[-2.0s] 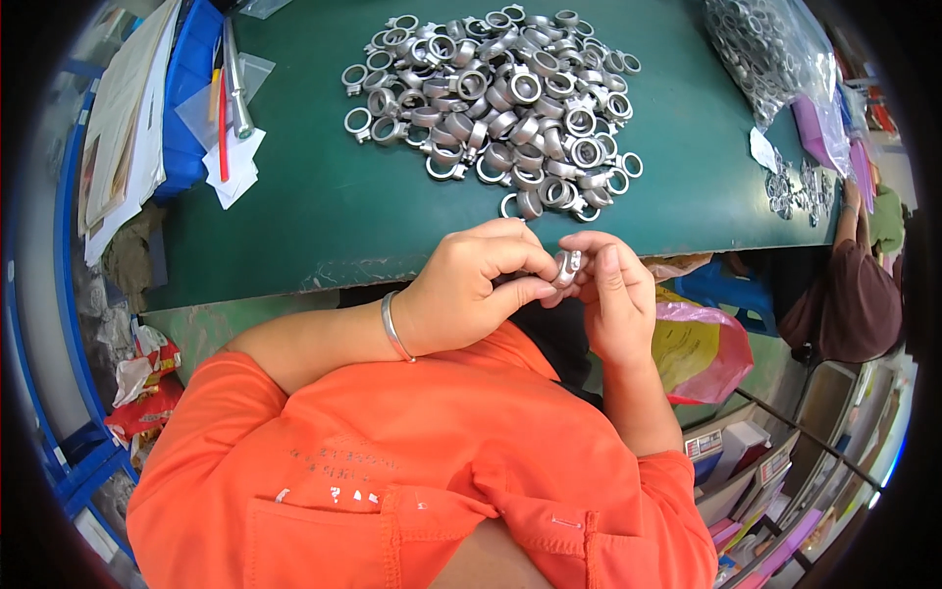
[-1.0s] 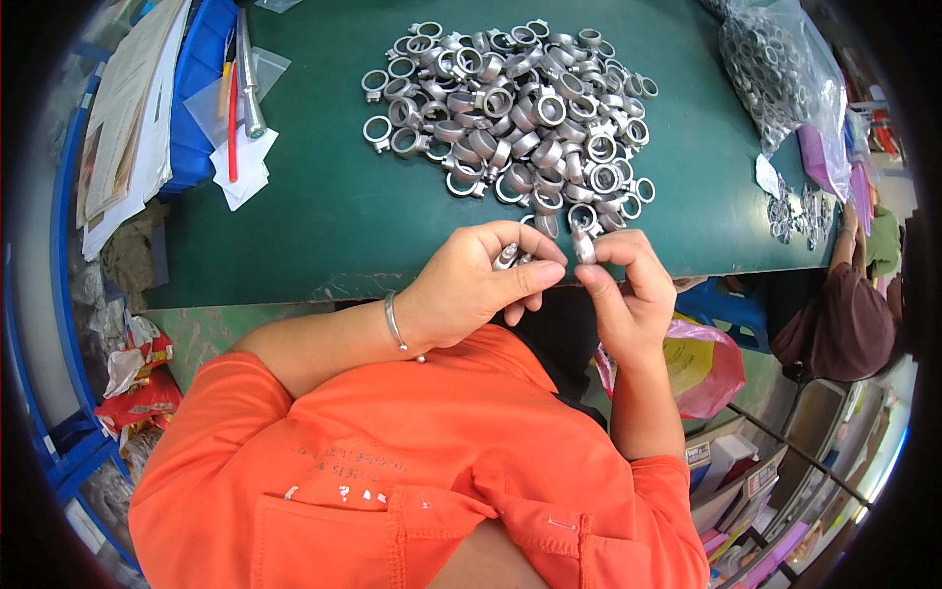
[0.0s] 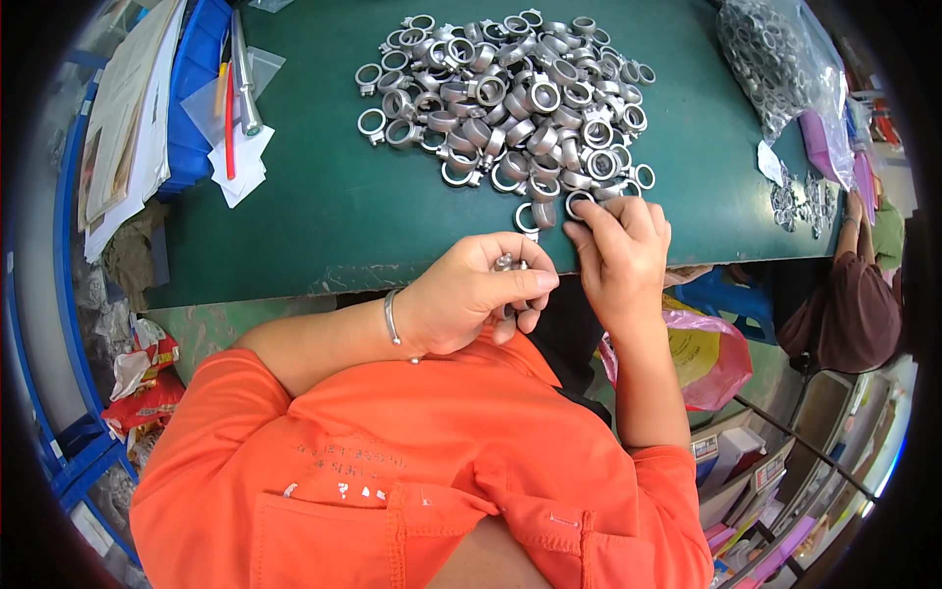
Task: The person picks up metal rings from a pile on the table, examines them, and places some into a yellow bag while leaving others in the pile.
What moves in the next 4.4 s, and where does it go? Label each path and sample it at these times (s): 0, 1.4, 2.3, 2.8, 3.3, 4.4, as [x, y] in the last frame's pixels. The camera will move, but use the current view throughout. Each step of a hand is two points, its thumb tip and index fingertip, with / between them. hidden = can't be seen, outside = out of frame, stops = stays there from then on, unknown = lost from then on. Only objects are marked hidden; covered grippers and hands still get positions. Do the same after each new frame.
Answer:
silver metal ring: [505, 265] [497, 260] [487, 240] [481, 238] [479, 235] [524, 258]
silver metal ring: [520, 287] [516, 257] [509, 276] hidden hidden hidden
silver metal ring: [580, 205] [557, 264] [559, 250] [598, 217] [817, 56] hidden
silver metal ring: [543, 214] [543, 214] hidden hidden hidden [598, 261]
left hand: [549, 274]/[548, 281] [541, 271]/[555, 254] [537, 246]/[542, 244] [526, 246]/[532, 240] [524, 243]/[523, 240] [579, 279]/[581, 266]
right hand: [588, 225]/[585, 208] [543, 292]/[567, 270] [553, 271]/[596, 259] [607, 215]/[614, 202] [848, 94]/[843, 80] [597, 279]/[607, 266]

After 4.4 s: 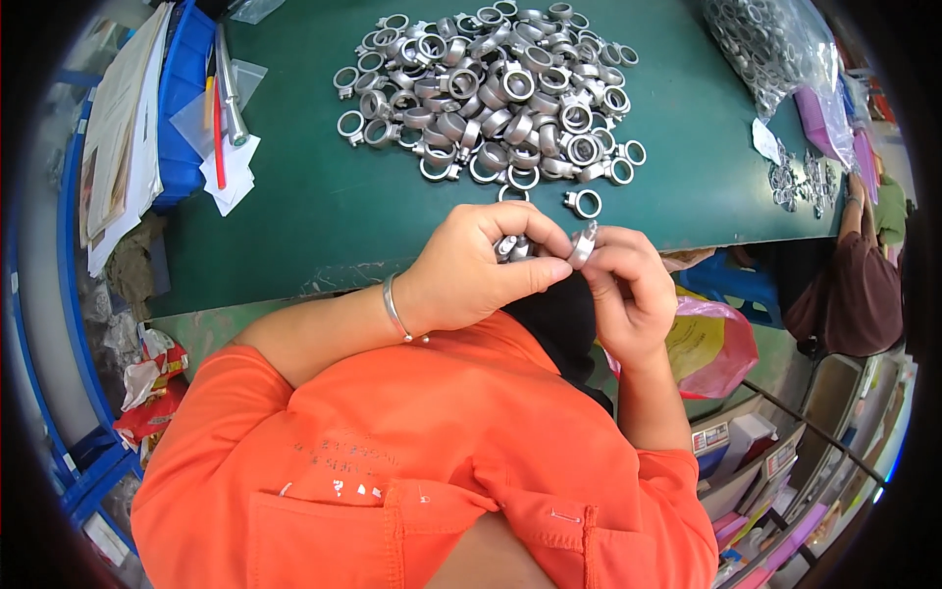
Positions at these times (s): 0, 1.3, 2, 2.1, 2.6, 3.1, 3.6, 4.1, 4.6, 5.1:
silver metal ring: [583, 247] [526, 275] hidden hidden hidden hidden hidden hidden hidden hidden
silver metal ring: [587, 203] [587, 203] [580, 250] [585, 243] [571, 251] [531, 284] hidden hidden hidden hidden
silver metal ring: [590, 172] [590, 172] [590, 172] [590, 172] [590, 172] [591, 173] [577, 230] [574, 232] [560, 230] hidden
bunch of silver metal rings: hidden [508, 284] [515, 246] [514, 235] [512, 256] [497, 289] [521, 233] [508, 240] [502, 263] [637, 334]
left hand: [563, 266]/[565, 253] [542, 245]/[552, 249] [556, 254]/[560, 235] [553, 249]/[553, 234] [547, 262]/[559, 233] [537, 257]/[545, 256] [562, 253]/[563, 234] [549, 256]/[554, 237] [532, 219]/[556, 216] [627, 279]/[638, 262]
right hand: [584, 266]/[592, 252] [598, 230]/[610, 217] [591, 256]/[599, 241] [582, 260]/[594, 246] [580, 253]/[581, 227] [604, 189]/[609, 169] [585, 227]/[598, 195] [569, 252]/[591, 209] [573, 254]/[578, 245] [644, 210]/[594, 174]

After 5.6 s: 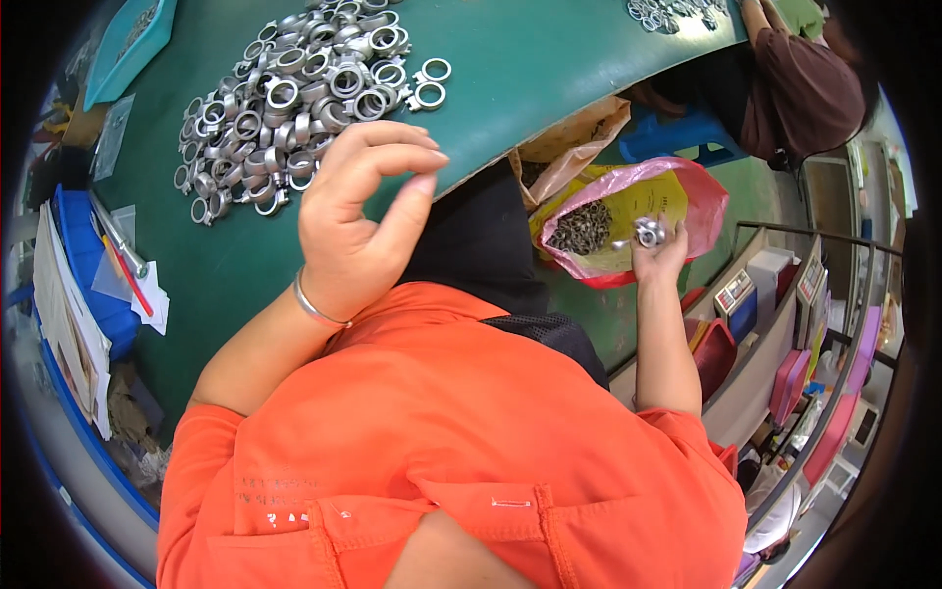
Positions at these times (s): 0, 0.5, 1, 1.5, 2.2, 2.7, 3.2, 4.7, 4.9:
silver metal ring: [428, 96] [428, 96] [420, 150] [427, 154] [417, 166] [424, 152] [418, 161] [382, 155] [388, 157]
left hand: [422, 176]/[432, 162] [374, 200]/[379, 187] [409, 166]/[405, 152] [391, 168]/[398, 154] [379, 171]/[387, 165] [382, 171]/[387, 145] [384, 171]/[395, 151] [354, 163]/[362, 145] [357, 159]/[367, 143]
right hand: [676, 219]/[658, 210] [467, 106]/[448, 89] [437, 175]/[437, 155] [430, 174]/[431, 156] [419, 184]/[419, 141] [430, 173]/[434, 131] [427, 179]/[423, 140] [394, 168]/[391, 137] [398, 164]/[394, 136]

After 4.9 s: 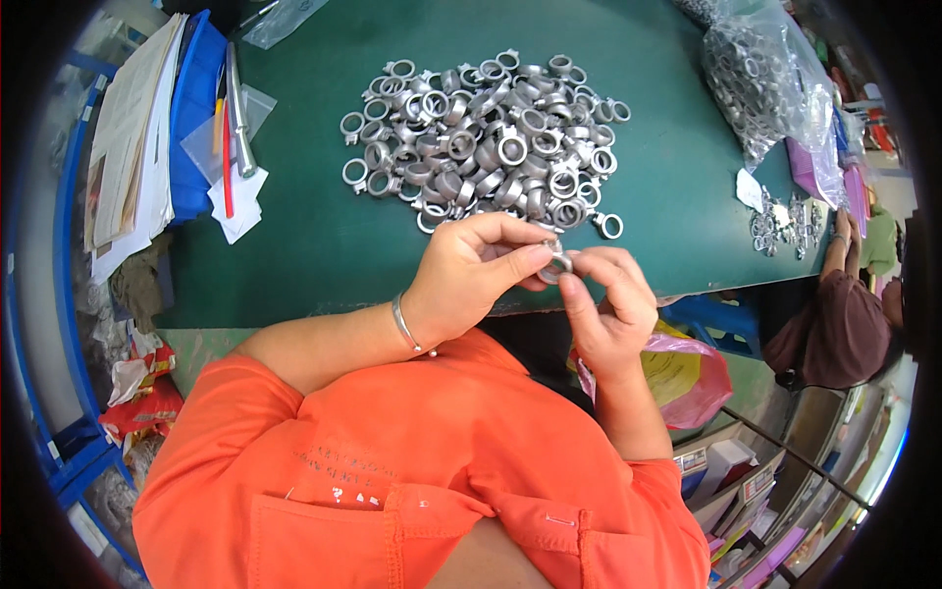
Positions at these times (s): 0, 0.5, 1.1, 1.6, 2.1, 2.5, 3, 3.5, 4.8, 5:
silver metal ring: [555, 264] [835, 88] hidden hidden hidden hidden hidden hidden hidden hidden
silver metal ring: [611, 227] [611, 227] [603, 257] [552, 298] [539, 306] [465, 300] [456, 296] [446, 296] hidden hidden
silver metal ring: hidden hidden [539, 229] [539, 229] [539, 229] [541, 226] [523, 273] [525, 283] hidden hidden
silver metal ring: hidden hidden hidden hidden hidden hidden hidden [594, 233] [535, 293] [545, 288]
left hand: [537, 253]/[548, 243] [526, 251]/[534, 246] [544, 271]/[553, 262] [535, 302]/[541, 294] [505, 288]/[528, 289] [503, 296]/[507, 295] [512, 297]/[511, 284] [506, 292]/[501, 276] [522, 306]/[523, 298] [508, 275]/[524, 273]
right hand: [561, 276]/[575, 257] [838, 98]/[845, 90] [605, 272]/[608, 267] [583, 286]/[574, 263] [550, 308]/[553, 299] [559, 234]/[558, 212] [535, 284]/[546, 241] [522, 292]/[548, 265] [567, 275]/[544, 266] [544, 299]/[551, 289]

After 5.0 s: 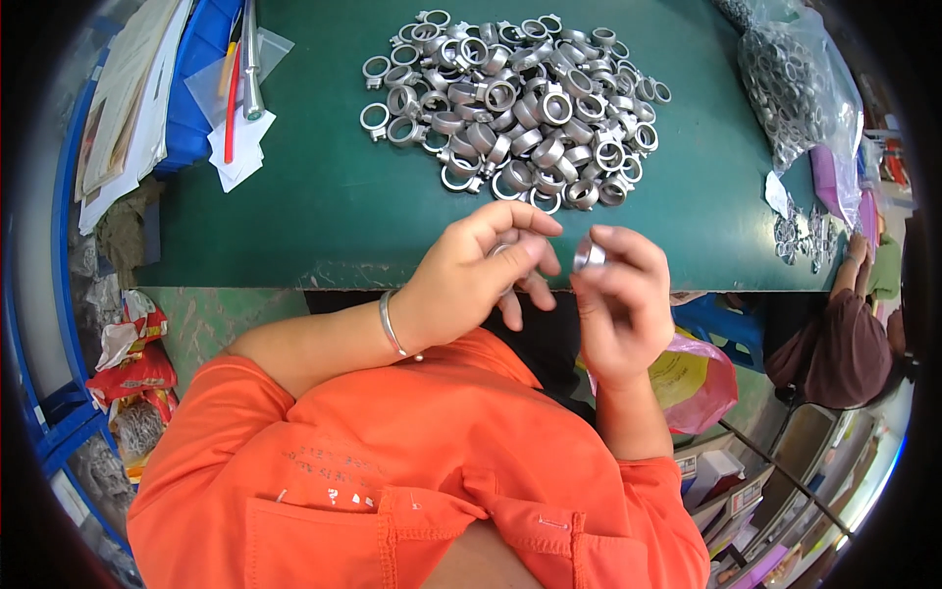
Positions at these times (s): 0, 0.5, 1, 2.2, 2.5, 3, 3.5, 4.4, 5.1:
silver metal ring: [614, 190] [608, 202] [569, 238] [534, 294] [542, 295] hidden hidden hidden hidden
silver metal ring: [581, 194] [581, 194] [581, 194] [591, 229] [573, 257] [608, 271] [537, 308] hidden hidden
silver metal ring: hidden hidden hidden [595, 184] [595, 184] [595, 184] [599, 188] [588, 251] [568, 251]
bunch of silver metal rings: hidden [507, 261] [505, 251] [514, 292] [512, 263] [516, 308] [515, 308] [519, 264] [489, 235]
left hand: [542, 243]/[558, 244] [546, 267]/[546, 268] [550, 262]/[555, 253] [545, 258]/[550, 266] [557, 274]/[560, 267] [535, 263]/[558, 263] [545, 275]/[554, 276] [563, 269]/[560, 264] [529, 241]/[524, 233]
right hand: [579, 275]/[590, 262] [614, 210]/[625, 199] [596, 261]/[604, 256] [586, 256]/[595, 242] [570, 269]/[581, 258] [604, 295]/[630, 301] [606, 201]/[617, 181] [592, 247]/[592, 231] [590, 236]/[582, 225]

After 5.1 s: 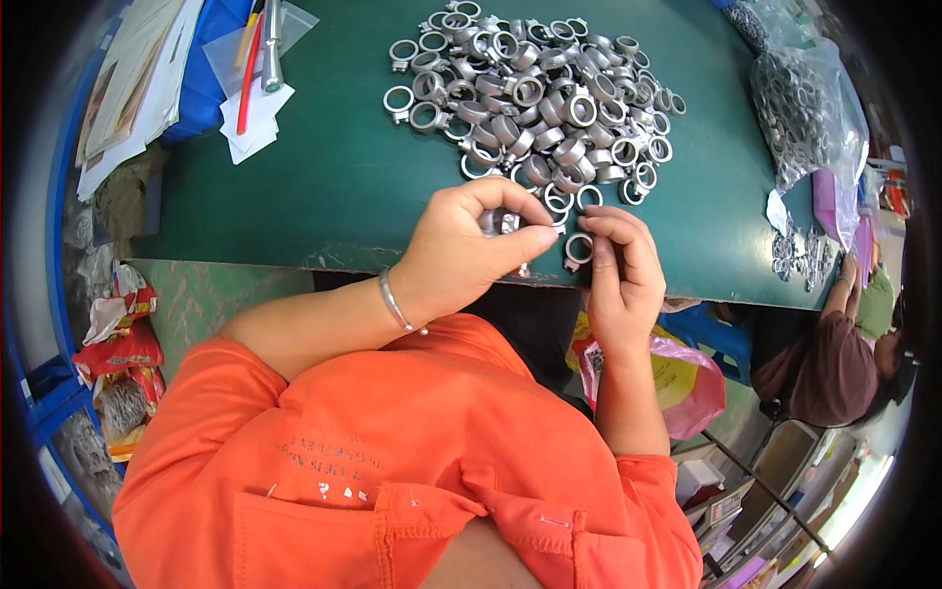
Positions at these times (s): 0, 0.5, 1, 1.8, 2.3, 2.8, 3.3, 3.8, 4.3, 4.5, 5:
bunch of silver metal rings: [505, 227] [493, 256] [518, 258] [612, 350] [631, 371] hidden hidden hidden hidden hidden hidden
silver metal ring: [589, 199] [589, 199] [589, 199] [589, 199] [589, 199] [598, 201] [577, 257] [572, 267] [491, 239] stops
silver metal ring: hidden hidden hidden hidden hidden hidden [566, 180] [566, 180] [566, 180] [565, 182] [556, 232]
left hand: [544, 236]/[539, 227] [536, 268]/[536, 256] [557, 269]/[566, 253] [641, 325]/[663, 275] [557, 210]/[571, 157] [511, 236]/[524, 215] [554, 279]/[558, 266] [547, 278]/[557, 262] [529, 247]/[534, 239] [535, 244]/[541, 236] [539, 246]/[540, 239]
right hand: [600, 236]/[594, 225] [579, 243]/[579, 231] [583, 259]/[576, 233] [651, 234]/[611, 197] [681, 376]/[673, 367] [585, 216]/[596, 208] [572, 263]/[583, 256] [594, 260]/[586, 238] [582, 199]/[590, 181] [575, 200]/[581, 188] [570, 246]/[570, 234]

